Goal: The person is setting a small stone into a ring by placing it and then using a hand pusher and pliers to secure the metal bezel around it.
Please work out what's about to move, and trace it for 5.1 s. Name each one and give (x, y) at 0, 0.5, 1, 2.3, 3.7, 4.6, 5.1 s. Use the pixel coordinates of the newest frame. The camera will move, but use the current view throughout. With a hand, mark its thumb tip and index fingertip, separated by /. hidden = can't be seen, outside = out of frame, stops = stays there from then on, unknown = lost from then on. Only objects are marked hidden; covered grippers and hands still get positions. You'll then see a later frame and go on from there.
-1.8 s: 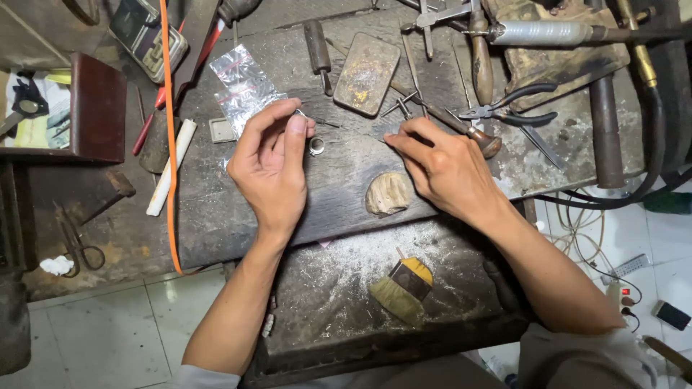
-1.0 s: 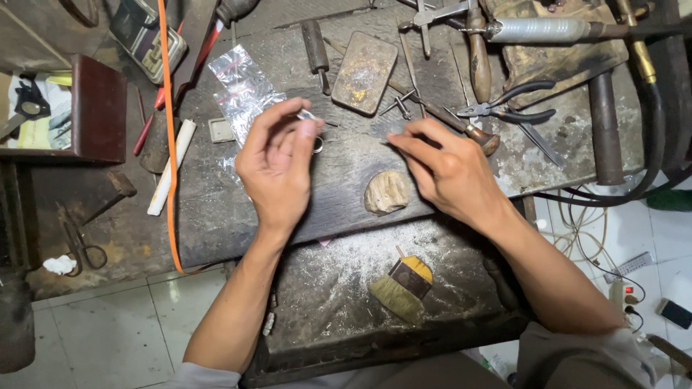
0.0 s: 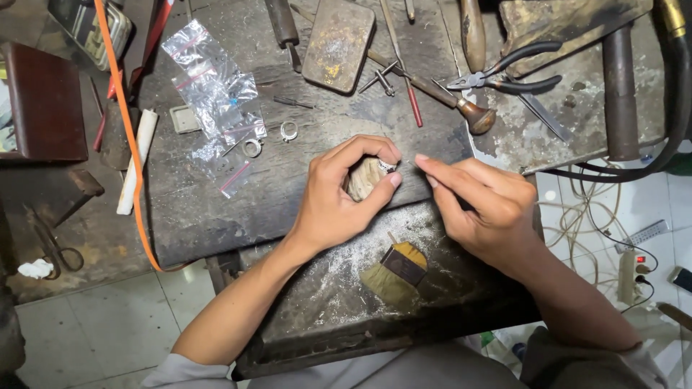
right hand: (436, 169)/(420, 169) (425, 171)/(406, 172) (422, 172)/(400, 172) (425, 179)/(402, 178) (425, 186)/(399, 167) (432, 188)/(395, 169) (428, 195)/(397, 164)

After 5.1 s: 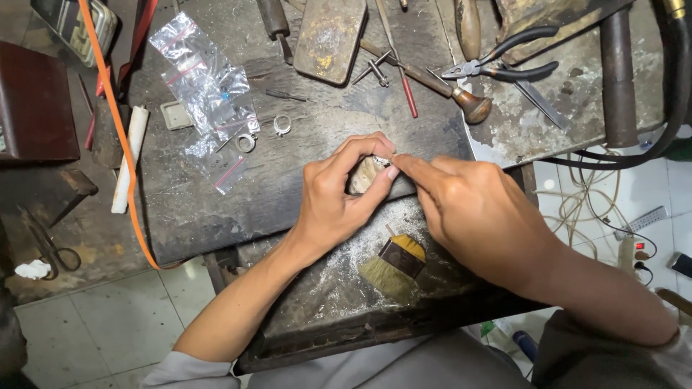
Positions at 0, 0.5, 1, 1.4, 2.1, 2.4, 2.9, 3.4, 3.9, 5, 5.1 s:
left hand: (392, 168)/(385, 151) (391, 170)/(386, 152) (386, 168)/(386, 154) (393, 169)/(386, 151) (395, 167)/(387, 157) (396, 169)/(387, 158) (398, 173)/(391, 158) (402, 177)/(384, 168) stops
right hand: (425, 186)/(392, 155) (424, 191)/(392, 161) (431, 210)/(400, 159) (428, 189)/(400, 160) (424, 184)/(396, 158) (423, 183)/(395, 157) (429, 190)/(408, 160) (439, 182)/(416, 161) (432, 183)/(415, 167) (425, 183)/(412, 169) (426, 180)/(412, 164)

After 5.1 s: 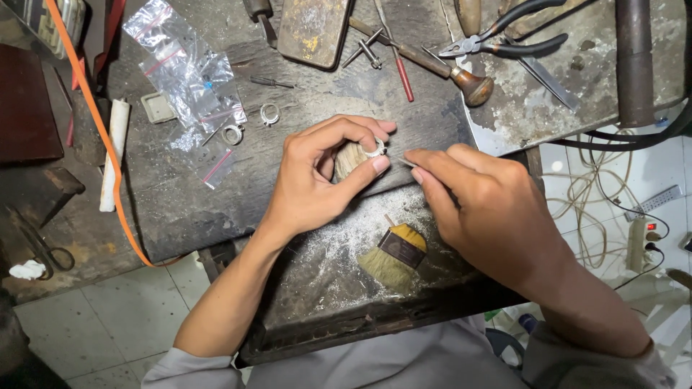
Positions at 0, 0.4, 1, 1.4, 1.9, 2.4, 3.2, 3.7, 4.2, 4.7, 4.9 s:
needle file with red handle: (408, 163) (402, 159) (397, 155) (395, 160) (396, 161) (397, 162) (399, 167) stops
left hand: (388, 160)/(377, 155) (375, 160)/(374, 149) (384, 161)/(374, 152) (385, 166)/(368, 136) (384, 166)/(372, 142) (385, 165)/(374, 156) (376, 155)/(378, 159) stops
right hand: (421, 171)/(405, 154) (414, 166)/(400, 149) (418, 164)/(394, 140) (415, 169)/(386, 146) (414, 169)/(387, 147) (418, 171)/(394, 151) stops

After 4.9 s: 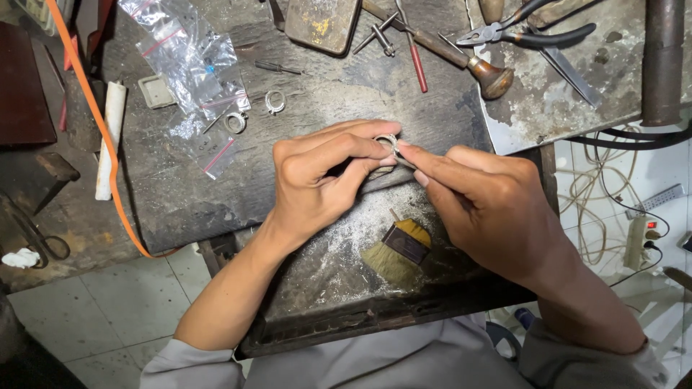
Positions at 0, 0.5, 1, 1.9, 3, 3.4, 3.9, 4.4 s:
needle file with red handle: (405, 162) (406, 162) (405, 161) (402, 162) (401, 162) (434, 25) (449, 18) (469, 27)
graver with round wooden handle: (479, 68) (479, 68) (479, 68) (479, 68) (479, 68) (463, 57) (447, 46) (444, 154)
left hand: (387, 150)/(388, 153) (386, 148)/(386, 155) (385, 148)/(386, 154) (386, 147)/(381, 152) (385, 148)/(386, 147) (398, 163)/(380, 135) (394, 153)/(390, 132) (402, 159)/(379, 106)
right hand: (428, 171)/(402, 146) (428, 171)/(402, 146) (426, 171)/(402, 146) (416, 174)/(398, 144) (412, 174)/(396, 143) (475, 34)/(445, 8) (473, 69)/(460, 31) (434, 146)/(420, 136)

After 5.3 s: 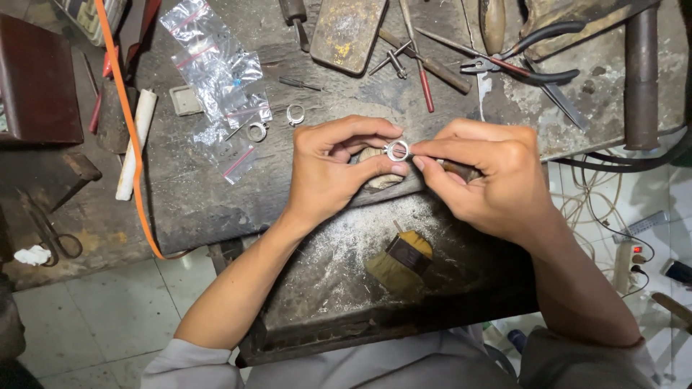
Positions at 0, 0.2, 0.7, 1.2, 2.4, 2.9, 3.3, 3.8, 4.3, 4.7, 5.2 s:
silver ring: (397, 150) (396, 151) (396, 151) (388, 134) (306, 105) (289, 97) (295, 98) (323, 118) (375, 143) stops
graver with round wooden handle: (449, 165) (450, 166) (446, 166) (468, 145) (439, 124) (439, 124) (439, 124) (433, 128) (442, 128) (420, 127) (418, 123)
left hand: (407, 167)/(396, 132) (406, 168)/(396, 133) (406, 164)/(396, 133) (399, 149)/(387, 116) (310, 116)/(314, 107) (299, 100)/(300, 94) (304, 107)/(306, 104) (332, 131)/(322, 121) (374, 151)/(375, 127) (377, 160)/(378, 134) (374, 154)/(377, 132)
right hand: (418, 154)/(410, 151) (417, 155)/(409, 151) (414, 156)/(409, 156) (436, 135)/(431, 124) (471, 31)/(470, 8) unknown

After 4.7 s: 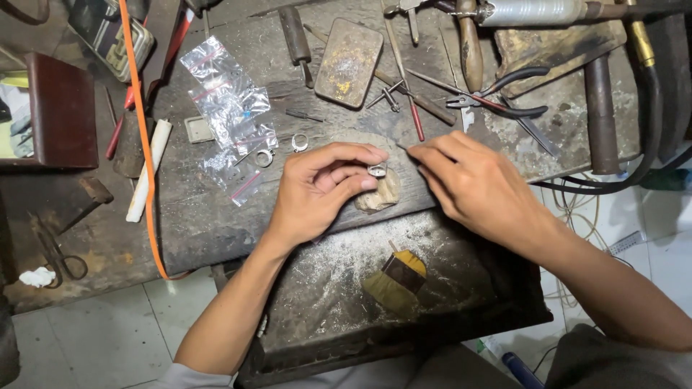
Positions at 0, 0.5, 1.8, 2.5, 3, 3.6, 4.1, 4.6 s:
pusher with dark bulb handle: outside outside hidden (444, 210) (425, 206) (411, 201) stops
left hand: (377, 184)/(377, 160) (374, 178)/(376, 159) (374, 169)/(384, 163) (379, 177)/(386, 162) (379, 181)/(385, 167) (385, 183)/(376, 175) (378, 180)/(370, 181) (378, 178)/(366, 184)
right hand: (424, 169)/(414, 149) (374, 17)/(370, 5) unknown

